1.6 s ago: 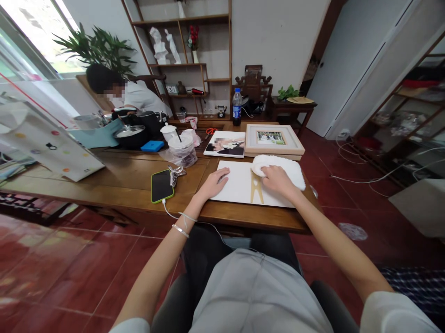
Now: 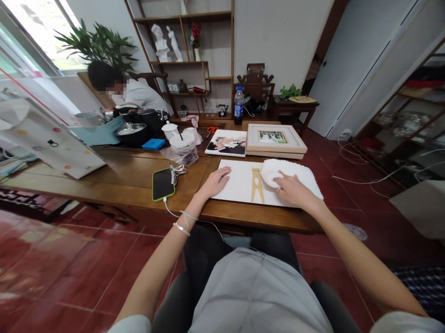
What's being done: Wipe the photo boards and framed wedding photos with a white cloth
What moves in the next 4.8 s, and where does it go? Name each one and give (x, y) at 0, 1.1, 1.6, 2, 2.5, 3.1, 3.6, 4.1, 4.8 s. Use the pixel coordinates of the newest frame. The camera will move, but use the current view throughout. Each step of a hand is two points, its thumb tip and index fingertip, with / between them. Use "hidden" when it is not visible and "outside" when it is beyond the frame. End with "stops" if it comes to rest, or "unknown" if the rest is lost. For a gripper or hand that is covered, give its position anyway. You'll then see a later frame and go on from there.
white fluffy cloth: (289, 177) (272, 170) (269, 189) (264, 168) (263, 179) (257, 167) (256, 188) (256, 175) (248, 188)
left hand: (230, 177)/(233, 172) (230, 177)/(233, 171) (231, 177)/(233, 171) (230, 177)/(233, 171) (230, 177)/(233, 171) (230, 177)/(233, 171) (228, 177)/(233, 171) (230, 177)/(234, 171) (226, 169)/(232, 169)
right hand: (283, 188)/(272, 185) (260, 176)/(253, 174) (261, 209)/(248, 205) (258, 177)/(250, 176) (252, 196)/(243, 189) (249, 175)/(242, 175) (243, 205)/(235, 201) (253, 187)/(244, 184) (247, 207)/(239, 210)

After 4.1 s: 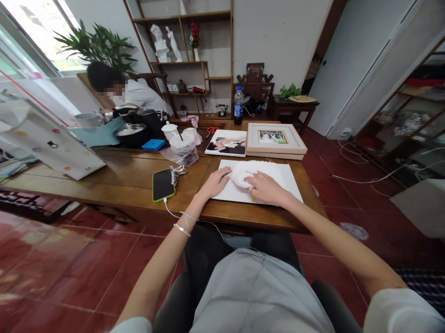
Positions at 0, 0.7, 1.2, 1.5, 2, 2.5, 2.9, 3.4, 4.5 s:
white fluffy cloth: (257, 176) (248, 189) (260, 167) (239, 161) (293, 170) (266, 164) (254, 163) (298, 173) (296, 197)
left hand: (230, 177)/(234, 171) (226, 169)/(232, 169) (230, 177)/(234, 172) stops
right hand: (253, 187)/(244, 185) (248, 207)/(240, 211) (261, 172)/(256, 174) (234, 163)/(230, 164) (286, 167)/(283, 167) (256, 160)/(252, 161) (249, 166)/(246, 166) (297, 175)/(292, 175) (295, 212)/(283, 217)

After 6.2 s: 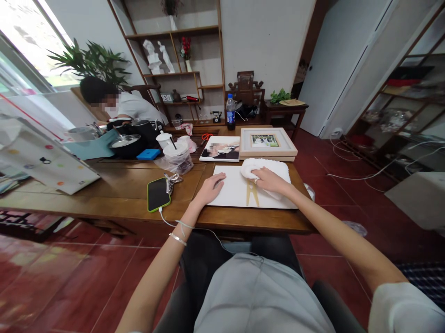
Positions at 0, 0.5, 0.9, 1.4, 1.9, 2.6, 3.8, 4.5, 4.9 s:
white fluffy cloth: (266, 172) (264, 181) (262, 191) (258, 170) (252, 200) (247, 182) (241, 165) (284, 173) (271, 170)
right hand: (257, 179)/(251, 180) (253, 195)/(244, 191) (255, 208)/(244, 203) (245, 179)/(240, 175) (244, 221)/(235, 220) (236, 195)/(230, 193) (231, 168)/(231, 169) (276, 176)/(271, 177) (267, 175)/(261, 172)

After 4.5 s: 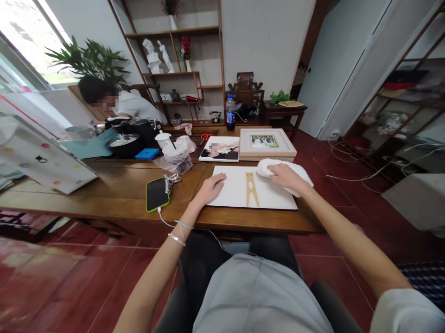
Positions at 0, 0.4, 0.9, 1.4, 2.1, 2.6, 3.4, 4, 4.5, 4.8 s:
white fluffy cloth: (284, 174) (271, 171) (285, 198) (273, 169) (279, 198) (266, 172) (264, 187) (260, 174) (257, 191) (251, 172)
right hand: (275, 176)/(270, 178) (266, 175)/(260, 173) (292, 214)/(268, 213) (268, 181)/(260, 177) (276, 214)/(265, 216) (254, 179)/(249, 178) (259, 201)/(248, 198) (251, 188)/(243, 185) (251, 208)/(242, 205) (238, 182)/(235, 180)

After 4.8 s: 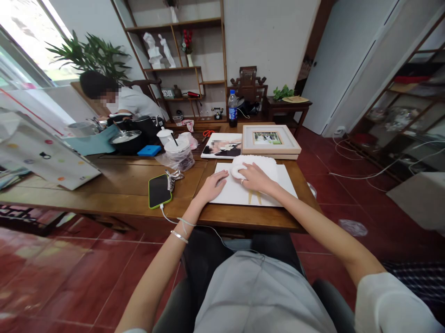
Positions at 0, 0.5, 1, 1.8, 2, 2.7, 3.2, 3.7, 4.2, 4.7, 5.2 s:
white fluffy cloth: (254, 169) (256, 193) (254, 174) (250, 192) (262, 183) (253, 163) (294, 172) (267, 167) (286, 197) (278, 170) (281, 192)
right hand: (241, 179)/(238, 177) (242, 212)/(234, 208) (245, 185)/(241, 184) (254, 209)/(249, 215) (262, 192)/(258, 196) (244, 164)/(242, 166) (290, 170)/(285, 172) (261, 169)/(257, 170) (292, 210)/(281, 215) (269, 180)/(262, 176) (272, 209)/(260, 206)

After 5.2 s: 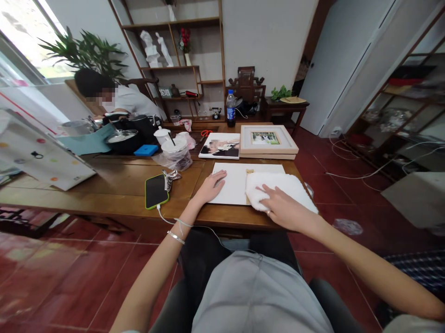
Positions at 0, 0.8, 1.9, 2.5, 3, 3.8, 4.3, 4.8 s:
white fluffy cloth: (278, 191) (259, 168) (249, 166) (253, 199) (255, 169) (253, 187) (233, 165) (287, 169)
right hand: (270, 208)/(258, 206) (248, 176)/(241, 175) (236, 171)/(237, 172) (243, 219)/(237, 219) (241, 174)/(243, 175) (260, 196)/(259, 200) (228, 168)/(225, 168) (277, 164)/(275, 164)

